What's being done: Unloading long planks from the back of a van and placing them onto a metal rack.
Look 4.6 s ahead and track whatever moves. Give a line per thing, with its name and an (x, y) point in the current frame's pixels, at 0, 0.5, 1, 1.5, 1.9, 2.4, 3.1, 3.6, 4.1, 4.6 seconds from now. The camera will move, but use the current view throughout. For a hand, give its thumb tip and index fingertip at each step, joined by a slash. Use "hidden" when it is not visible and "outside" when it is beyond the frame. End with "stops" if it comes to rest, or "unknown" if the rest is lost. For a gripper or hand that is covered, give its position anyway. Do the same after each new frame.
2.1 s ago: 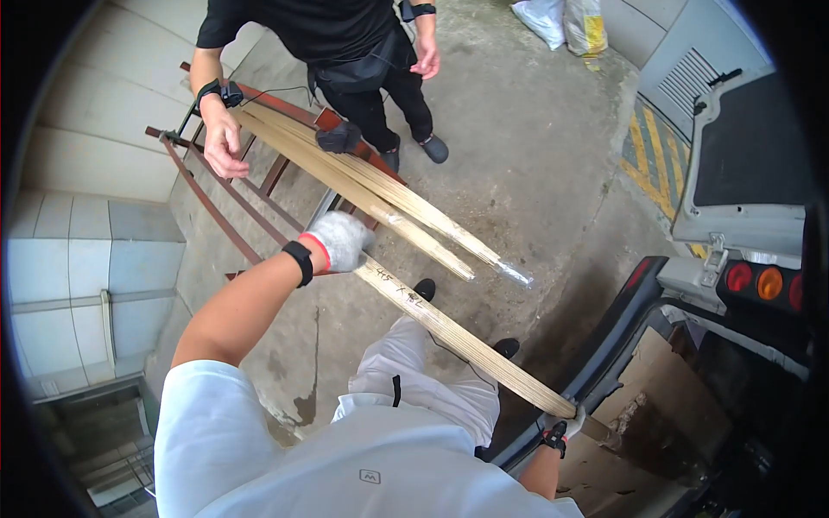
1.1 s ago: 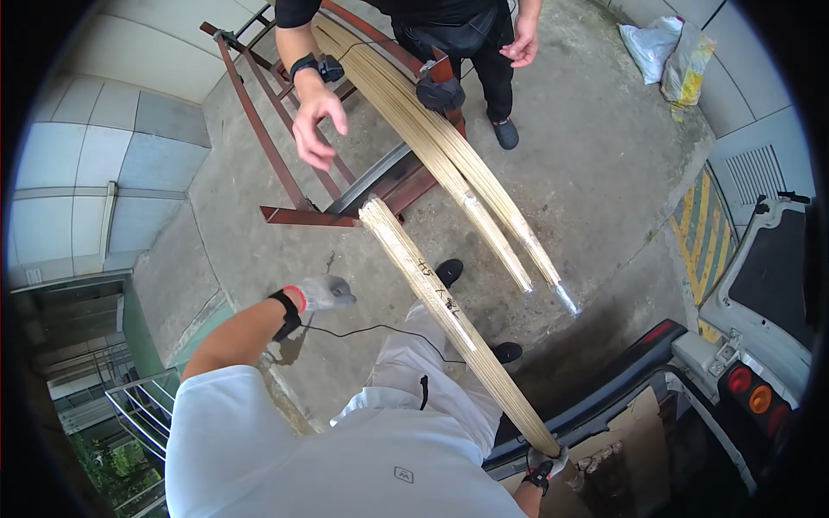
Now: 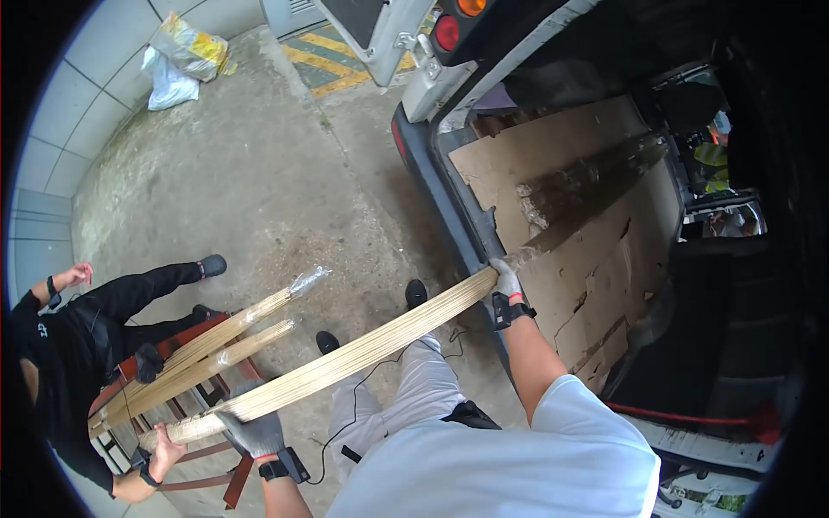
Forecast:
long bundle of golden rods: (434, 313) (436, 298) (399, 314) (389, 342) (362, 364) (227, 440) (179, 420) (171, 414) (197, 397) (221, 383)
left hand: (217, 411)/(236, 393) (226, 391)/(242, 378) (256, 373)/(282, 347) (221, 402)/(238, 387) (314, 364)/(338, 349) (253, 424)/(262, 420) (209, 398)/(219, 393) (260, 408)/(274, 404) (272, 397)/(286, 394) (291, 339)/(314, 345)
right hand: (490, 257)/(484, 262) (408, 310)/(389, 313) (461, 270)/(455, 272) (524, 251)/(506, 253) (445, 327)/(435, 324) (507, 319)/(488, 319) (441, 300)/(431, 301) (361, 278)/(352, 284) (365, 287)/(353, 293) (513, 328)/(504, 326)

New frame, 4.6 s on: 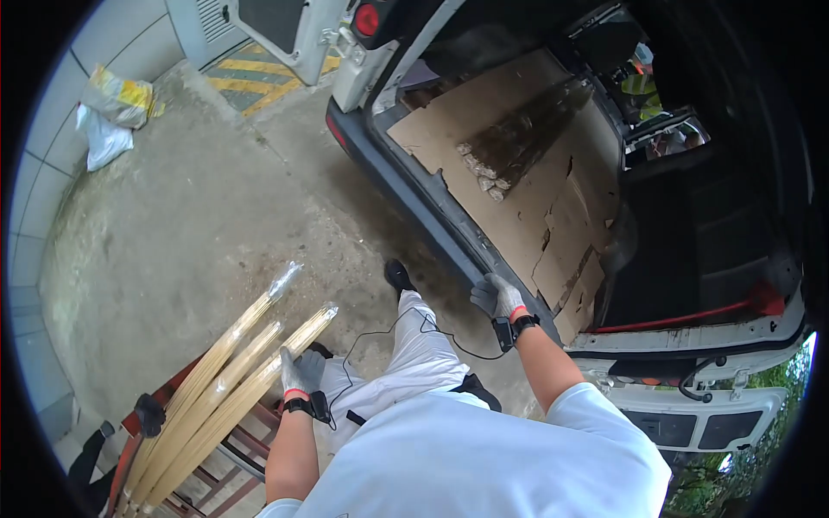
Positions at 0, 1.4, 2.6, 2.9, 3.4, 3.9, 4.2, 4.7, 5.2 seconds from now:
long bundle of golden rods: hidden (530, 132) (537, 120) (536, 121) (541, 125) (531, 134) (546, 124) (548, 134) (545, 135)
left hand: (281, 349)/(305, 350) (480, 190)/(476, 167) (486, 183)/(480, 172) (488, 180)/(478, 169) (523, 170)/(518, 180) (506, 184)/(498, 179) (526, 181)/(522, 187) (494, 218)/(481, 219) (496, 213)/(492, 214)
right hand: (490, 275)/(481, 276) (490, 184)/(506, 192) (492, 169)/(487, 174) (489, 158)/(485, 171) (514, 160)/(507, 171) (502, 157)/(495, 158) (520, 151)/(513, 153) (482, 186)/(477, 188) (498, 174)/(492, 177)

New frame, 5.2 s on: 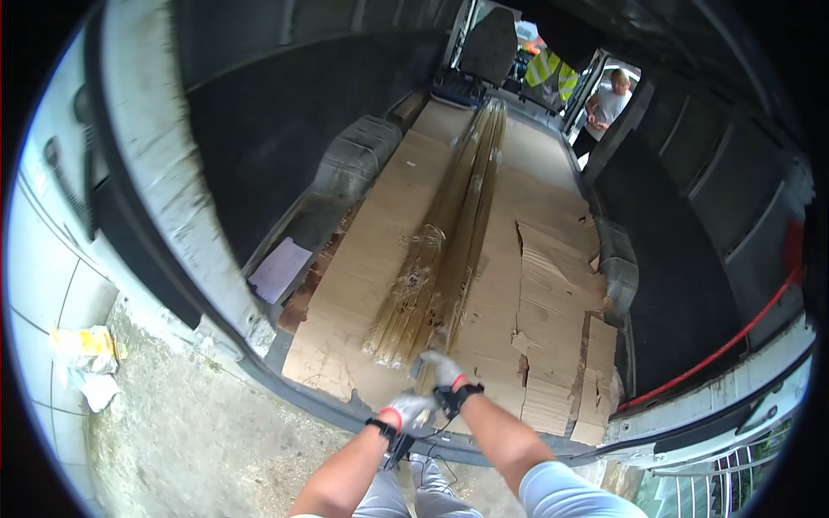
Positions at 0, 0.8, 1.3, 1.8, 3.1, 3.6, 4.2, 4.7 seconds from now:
long bundle of golden rods: (460, 253) (424, 457) (425, 425) outside outside outside outside outside
left hand: (436, 410)/(435, 406) outside outside outside unknown
right hand: (423, 352)/(418, 359) (430, 397)/(414, 413) (414, 406)/(412, 416) outside (358, 477)/(350, 483) outside (401, 432)/(398, 436) outside

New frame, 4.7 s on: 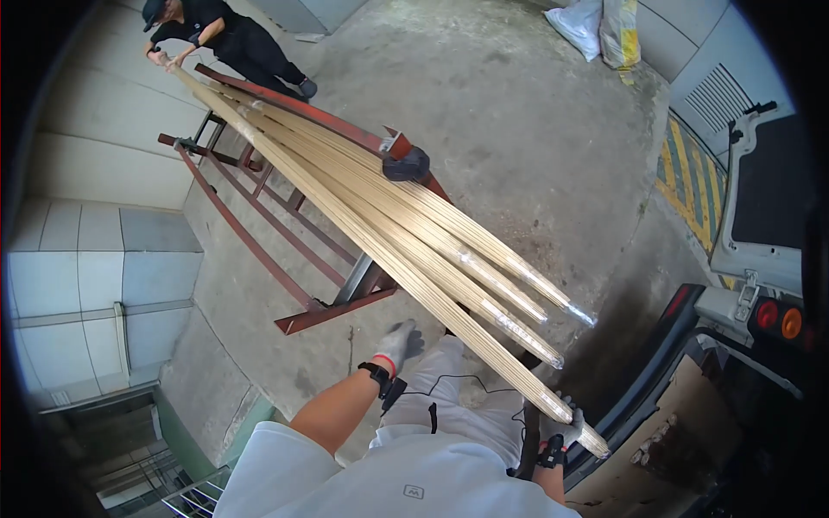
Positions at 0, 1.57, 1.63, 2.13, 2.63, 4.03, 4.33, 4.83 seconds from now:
long bundle of golden rods: (369, 243) (351, 246) (339, 236) (352, 253) (387, 258) hidden hidden hidden
left hand: (410, 319)/(413, 322) (414, 275)/(432, 284) (415, 273)/(430, 280) (432, 294)/(433, 300) (466, 305)/(478, 306) (642, 442)/(645, 433) (653, 431)/(675, 414) (656, 429)/(668, 404)
right hand: (578, 409)/(575, 406) (530, 432)/(530, 433) (527, 441)/(527, 443) (545, 475)/(546, 472) (545, 465)/(545, 457) (640, 441)/(633, 451) (635, 444)/(626, 457) (638, 445)/(629, 457)

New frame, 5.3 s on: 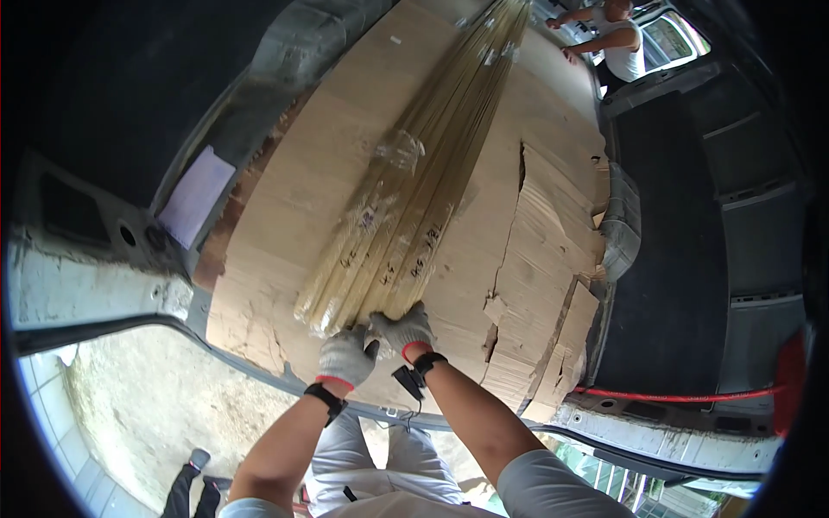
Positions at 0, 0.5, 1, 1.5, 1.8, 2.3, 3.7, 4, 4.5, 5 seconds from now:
long bundle of golden rods: (466, 155) (466, 155) (467, 175) (462, 180) (464, 177) (469, 175) (487, 167) (546, 184) (524, 183) (531, 193)
left hand: (375, 344)/(356, 324) (396, 342)/(364, 328) (403, 347)/(373, 333) (405, 346)/(379, 332) (412, 345)/(386, 327) (429, 336)/(412, 318) (451, 338)/(449, 338) (553, 342)/(554, 344) (475, 352)/(473, 342) (491, 356)/(488, 353)
right hand: (377, 311)/(410, 304) (370, 291)/(390, 295) (380, 296)/(393, 291) (405, 305)/(397, 294) (401, 300)/(398, 298) (441, 262)/(431, 260) (434, 282)/(426, 282) (527, 280)/(519, 283) (481, 312)/(474, 318) (472, 318)/(469, 315)

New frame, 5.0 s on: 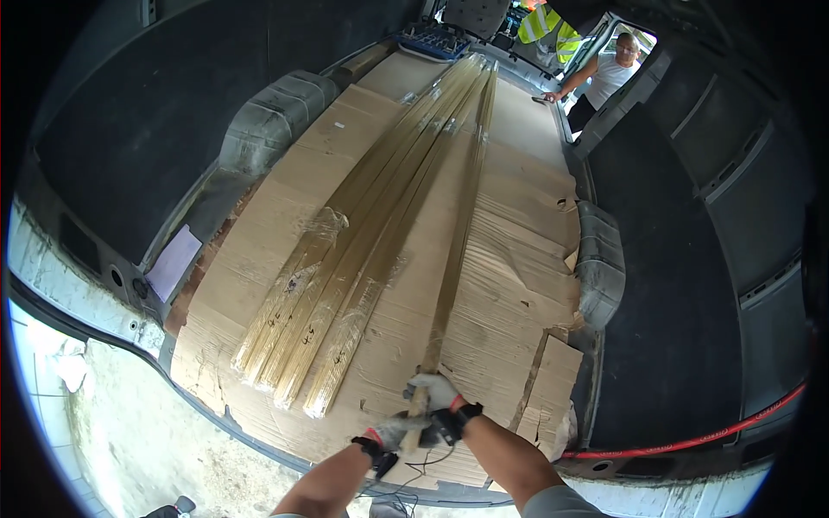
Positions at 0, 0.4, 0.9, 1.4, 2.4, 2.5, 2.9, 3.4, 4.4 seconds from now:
long bundle of golden rods: (459, 246) (457, 244) (386, 352) (353, 474) outside outside outside outside outside
left hand: (428, 421)/(432, 419) (435, 419)/(425, 410) outside/(340, 507) outside outside outside unknown
right hand: (412, 384)/(411, 380) (410, 358)/(409, 362) (327, 455)/(324, 453) (384, 353)/(376, 360) outside outside (310, 456)/(313, 461) outside (301, 511)/(298, 512)

